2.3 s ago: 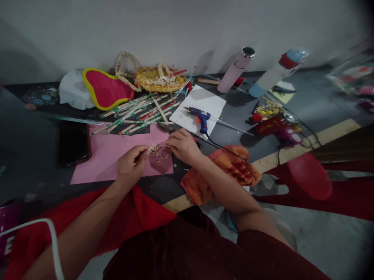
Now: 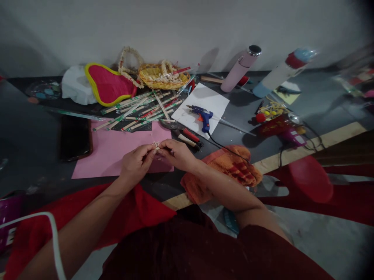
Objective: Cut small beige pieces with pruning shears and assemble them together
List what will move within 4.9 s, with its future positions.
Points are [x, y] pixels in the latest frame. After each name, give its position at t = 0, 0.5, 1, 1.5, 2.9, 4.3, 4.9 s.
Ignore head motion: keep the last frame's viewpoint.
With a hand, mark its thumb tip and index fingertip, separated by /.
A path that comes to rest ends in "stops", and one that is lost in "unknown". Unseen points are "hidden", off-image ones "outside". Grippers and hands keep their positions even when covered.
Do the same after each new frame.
pruning shears with red and black handles: [181, 131] [181, 131] [181, 131] [181, 131] [181, 131] [180, 130] [189, 126]
short beige stick piece: [156, 147] [157, 148] [156, 147] [156, 148] [157, 147] [149, 146] [148, 144]
left hand: [155, 151]/[156, 148] [154, 151]/[155, 150] [154, 151]/[155, 149] [155, 151]/[156, 149] [154, 151]/[155, 149] [150, 148]/[150, 148] [149, 147]/[149, 148]
right hand: [158, 151]/[158, 151] [159, 151]/[158, 152] [159, 151]/[158, 151] [158, 150]/[158, 151] [159, 150]/[157, 151] [175, 139]/[171, 138] [187, 128]/[190, 131]

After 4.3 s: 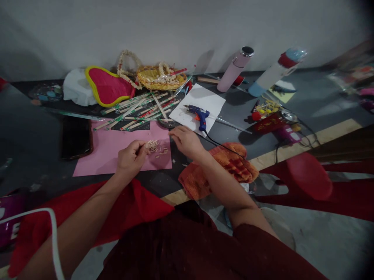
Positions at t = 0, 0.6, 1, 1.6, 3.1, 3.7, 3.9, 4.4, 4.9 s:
pruning shears with red and black handles: [175, 128] [185, 123] [182, 118] [170, 126] [158, 140] [158, 143] [159, 144] [159, 144] [163, 139]
short beige stick piece: [146, 144] [146, 142] [148, 142] [146, 142] [140, 143] [138, 145] [140, 150] [139, 148] [141, 144]
left hand: [147, 146]/[148, 146] [146, 145]/[147, 146] [148, 145]/[149, 146] [147, 145]/[148, 146] [140, 142]/[144, 147] [139, 145]/[142, 151] [142, 147]/[144, 152] [143, 145]/[144, 151] [144, 146]/[147, 147]
right hand: [172, 137]/[168, 136] [183, 126]/[186, 129] [180, 128]/[181, 125] [168, 131]/[169, 130] [169, 150]/[161, 144] [166, 149]/[158, 135] [169, 150]/[158, 133] [167, 149]/[158, 136] [173, 146]/[162, 129]

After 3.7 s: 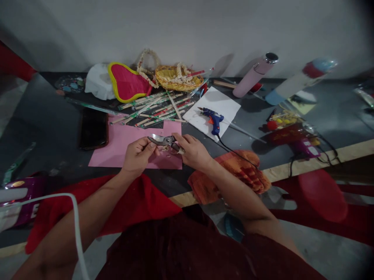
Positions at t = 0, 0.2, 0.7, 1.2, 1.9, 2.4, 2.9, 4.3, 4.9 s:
pruning shears with red and black handles: [173, 143] [174, 144] [174, 144] [178, 139] [177, 141] [191, 127] [179, 137] [178, 142] [181, 141]
short beige stick piece: [154, 143] [157, 148] [156, 146] [157, 142] [156, 143] [145, 138] [156, 138] [158, 146] [159, 146]
left hand: [156, 143]/[158, 149] [159, 145]/[159, 151] [160, 144]/[159, 149] [160, 144]/[162, 146] [159, 144]/[161, 146] [154, 138]/[149, 126] [158, 142]/[158, 139] [159, 147]/[161, 152] [159, 145]/[160, 149]
right hand: [179, 149]/[173, 134] [182, 151]/[173, 132] [180, 149]/[173, 135] [186, 147]/[177, 129] [183, 147]/[175, 132] [197, 136]/[192, 118] [187, 144]/[178, 127] [185, 146]/[176, 132] [188, 145]/[178, 129]

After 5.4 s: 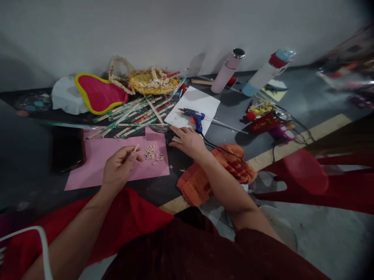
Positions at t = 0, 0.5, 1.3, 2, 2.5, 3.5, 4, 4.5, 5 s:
short beige stick piece: [136, 149] [146, 157] [139, 154] [145, 155] [146, 155] [151, 161] stops
left hand: [137, 152]/[139, 148] [145, 160]/[147, 156] [137, 157]/[140, 154] [143, 159]/[145, 154] [144, 157]/[147, 153] [152, 163]/[154, 162] [150, 162]/[152, 165] stops
right hand: [170, 144]/[171, 127] [158, 151]/[156, 153] [160, 148]/[159, 151] [163, 150]/[160, 150] [155, 153]/[155, 154] [153, 160]/[153, 163] stops

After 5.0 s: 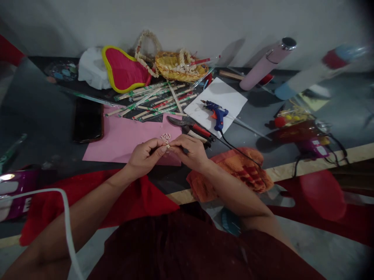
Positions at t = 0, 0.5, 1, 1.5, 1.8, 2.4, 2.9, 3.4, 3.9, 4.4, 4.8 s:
pruning shears with red and black handles: [190, 125] [190, 125] [190, 125] [190, 125] [190, 125] [190, 125] [190, 126] [208, 109] [188, 121] [173, 134] [171, 135]
short beige stick piece: [168, 146] [167, 146] [166, 146] [166, 145] [167, 145] [165, 142] [154, 135] [153, 133] [149, 132] [148, 133] [152, 136]
left hand: [167, 148]/[167, 151] [167, 150]/[167, 146] [164, 148]/[162, 147] [165, 148]/[164, 147] [163, 150]/[164, 147] [162, 146]/[161, 144] [155, 137]/[154, 138] [154, 135]/[153, 136] [150, 134]/[149, 134] [149, 132]/[148, 134] [152, 135]/[151, 138]
right hand: [171, 148]/[169, 148] [171, 147]/[169, 147] [167, 150]/[167, 147] [168, 149]/[167, 148] [168, 149]/[167, 148] [169, 146]/[166, 146] [187, 136]/[193, 131] [197, 125]/[201, 122] [191, 141]/[182, 128] [187, 149]/[174, 138] [184, 149]/[173, 139]

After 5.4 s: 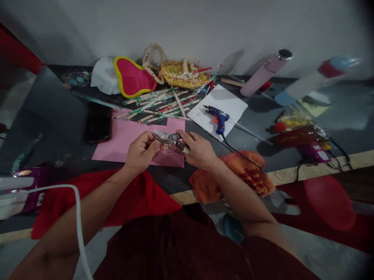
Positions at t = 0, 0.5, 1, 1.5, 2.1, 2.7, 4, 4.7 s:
pruning shears with red and black handles: [177, 140] [177, 143] [177, 142] [178, 143] [177, 140] [177, 145] [179, 137] [191, 130]
short beige stick piece: [158, 141] [159, 148] [158, 144] [161, 149] [158, 142] [159, 152] [164, 144] [154, 134]
left hand: [161, 141]/[160, 143] [164, 145]/[159, 148] [162, 142]/[158, 144] [164, 148]/[161, 149] [162, 143]/[159, 144] [162, 151]/[161, 152] [165, 146]/[164, 149] [156, 134]/[156, 136]
right hand: [181, 149]/[177, 132] [183, 150]/[175, 131] [183, 149]/[176, 135] [184, 151]/[176, 132] [183, 148]/[177, 132] [182, 151]/[174, 135] [181, 146]/[180, 129] [194, 132]/[193, 125]

